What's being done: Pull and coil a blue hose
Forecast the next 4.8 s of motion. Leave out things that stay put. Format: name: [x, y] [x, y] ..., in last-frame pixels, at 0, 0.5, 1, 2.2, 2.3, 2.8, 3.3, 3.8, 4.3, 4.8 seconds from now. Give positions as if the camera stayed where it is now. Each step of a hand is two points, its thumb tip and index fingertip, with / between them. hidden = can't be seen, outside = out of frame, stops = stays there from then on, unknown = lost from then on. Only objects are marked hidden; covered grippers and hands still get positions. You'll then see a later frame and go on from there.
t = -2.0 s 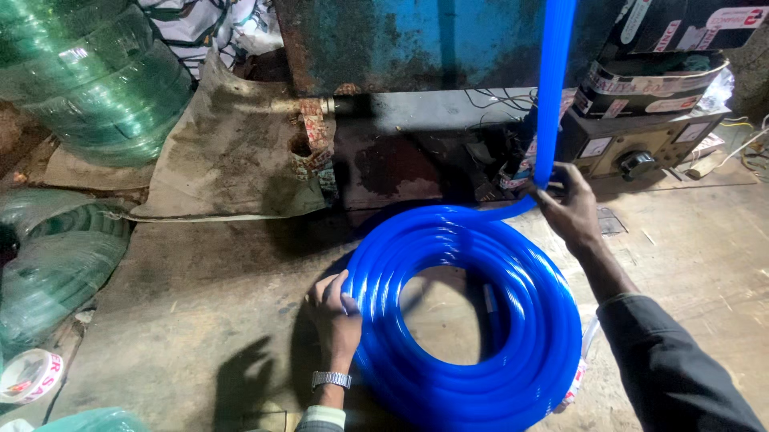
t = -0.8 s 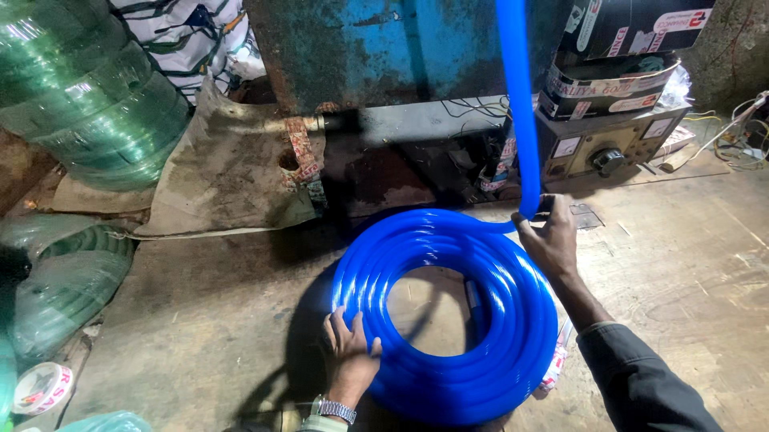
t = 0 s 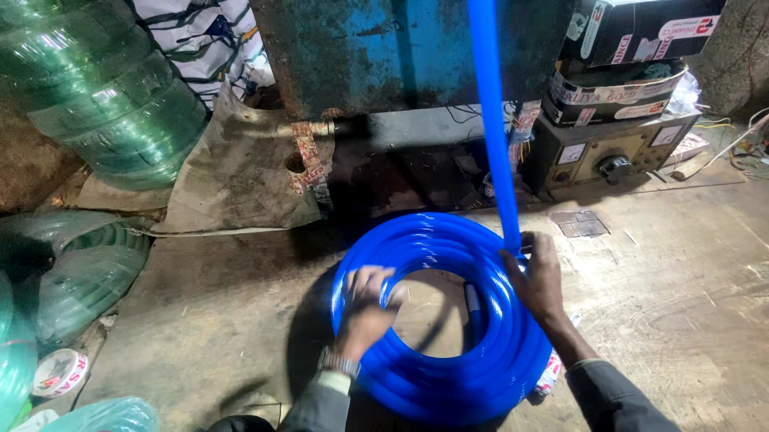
left hand: [402, 292]/[392, 272] [466, 139]/[443, 120] [445, 169]/[461, 163] [480, 249]/[469, 287] [480, 256]/[468, 292] [475, 278]/[467, 314] [470, 294]/[473, 326] [504, 321]/[503, 359] [476, 323]/[485, 362] [445, 319]/[455, 330]
right hand: [501, 250]/[523, 240] [475, 277]/[492, 260] [483, 289]/[496, 268] [498, 332]/[503, 308] [498, 333]/[502, 310] [499, 337]/[485, 314] [519, 320]/[508, 304] [517, 299]/[524, 289] [517, 302]/[530, 292] [509, 307]/[525, 296]

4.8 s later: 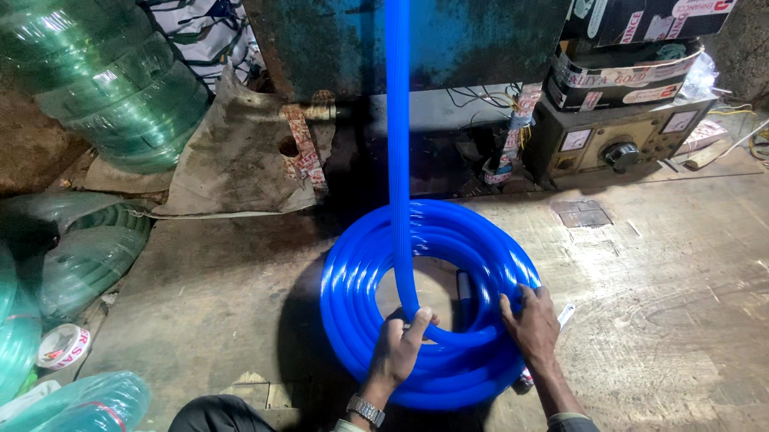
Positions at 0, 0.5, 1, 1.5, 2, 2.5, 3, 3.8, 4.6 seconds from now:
blue hose: [431, 235] [431, 235] [430, 235] [431, 237] [431, 240] [431, 240] [426, 238] [416, 235] [415, 235]
left hand: [426, 307]/[437, 319] [430, 315]/[437, 322] [427, 325]/[440, 340] [422, 329]/[439, 346] [396, 287]/[398, 293] [360, 256]/[356, 270] [350, 269]/[361, 275] [351, 277]/[365, 285] [352, 278]/[361, 289]
right hand: [500, 297]/[518, 286] [504, 299]/[517, 282] [504, 298]/[516, 284] [439, 364]/[435, 334] [438, 364]/[437, 345] [444, 371]/[445, 351] [452, 372]/[449, 358] [445, 377]/[444, 361] [419, 374]/[418, 365]

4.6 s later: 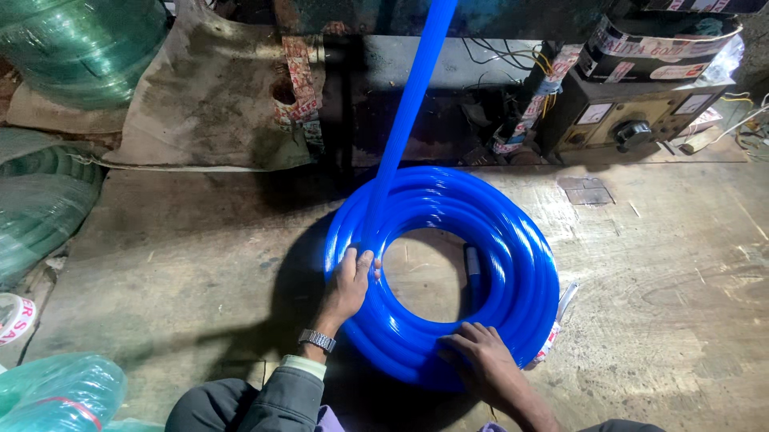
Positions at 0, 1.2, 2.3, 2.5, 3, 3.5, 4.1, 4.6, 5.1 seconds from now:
blue hose: [440, 206] [435, 205] [435, 204] [436, 204] [439, 204] [401, 200] [429, 194] [439, 198] [442, 199]
left hand: [367, 251]/[375, 262] [368, 243]/[352, 223] [362, 250]/[352, 223] [361, 251]/[350, 224] [359, 254]/[358, 227] [361, 253]/[363, 228] [358, 252]/[362, 231] stops
right hand: [440, 355]/[436, 344] [384, 333]/[385, 309] [371, 321]/[374, 296] [373, 320]/[374, 296] [374, 321]/[372, 302] [401, 197]/[403, 178] [430, 76]/[447, 58] [514, 113]/[528, 103] [499, 148]/[513, 137]

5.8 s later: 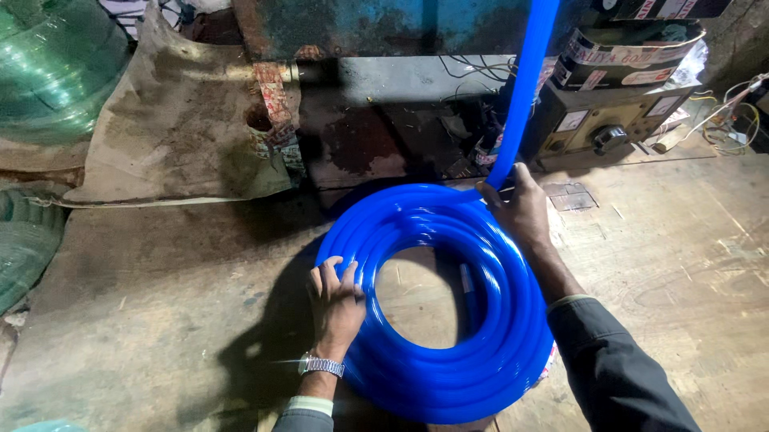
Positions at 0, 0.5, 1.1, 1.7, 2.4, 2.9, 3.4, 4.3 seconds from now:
blue hose: [433, 223] [432, 223] [432, 226] [436, 228] [441, 231] [441, 229] [445, 228] [452, 230]
left hand: [353, 289]/[355, 267] [353, 290]/[352, 268] [348, 285]/[354, 265] [364, 304]/[361, 281] [372, 337]/[358, 298] [368, 330]/[354, 293] [358, 284]/[362, 266] [359, 277]/[359, 255]
right hand: [478, 186]/[502, 178] [477, 194]/[501, 188] [491, 186]/[502, 173] [521, 188]/[541, 171] [503, 223]/[529, 220] [506, 235]/[527, 230] [509, 240]/[534, 230] [520, 262]/[541, 243]

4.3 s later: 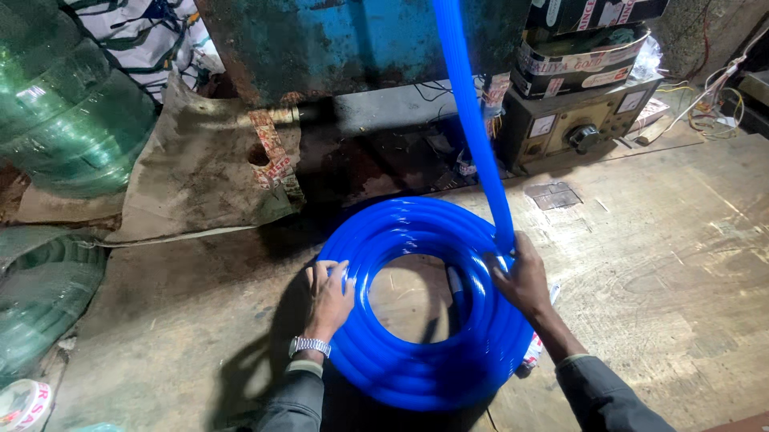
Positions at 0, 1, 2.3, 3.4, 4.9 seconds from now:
left hand: [348, 282]/[347, 264] [479, 127]/[461, 109] [401, 243]/[385, 282] [398, 267]/[392, 306] [385, 296]/[383, 328]
right hand: [485, 255]/[503, 236] [474, 297]/[484, 273] [483, 275]/[491, 262] [479, 290]/[496, 270] [458, 360]/[443, 339]

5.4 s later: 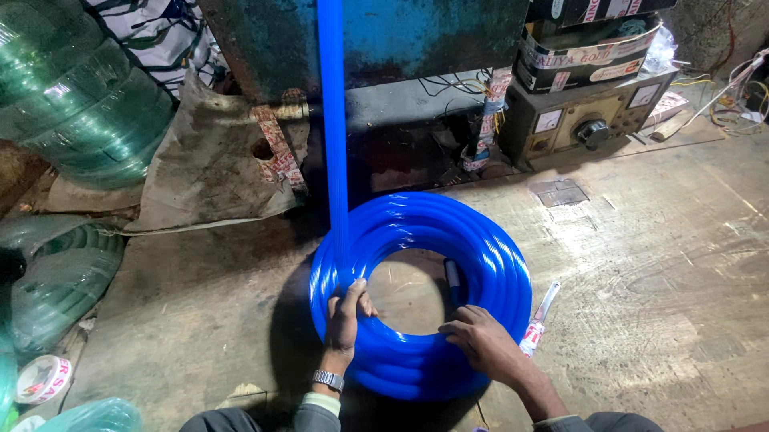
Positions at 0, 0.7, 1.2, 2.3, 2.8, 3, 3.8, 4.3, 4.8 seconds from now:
left hand: [362, 281]/[366, 311] [364, 283]/[366, 308] [364, 285]/[365, 293] [348, 260]/[331, 242] [352, 260]/[342, 242] [353, 262]/[344, 244] [356, 263]/[347, 245] [353, 262]/[342, 241] [352, 266]/[346, 248]
right hand: [447, 337]/[439, 333] [479, 337]/[455, 328] [474, 335]/[450, 331] [418, 354]/[416, 345] [418, 355]/[413, 343] [424, 352]/[415, 341] [432, 334]/[436, 336] [369, 331]/[371, 318] [369, 336]/[367, 320]

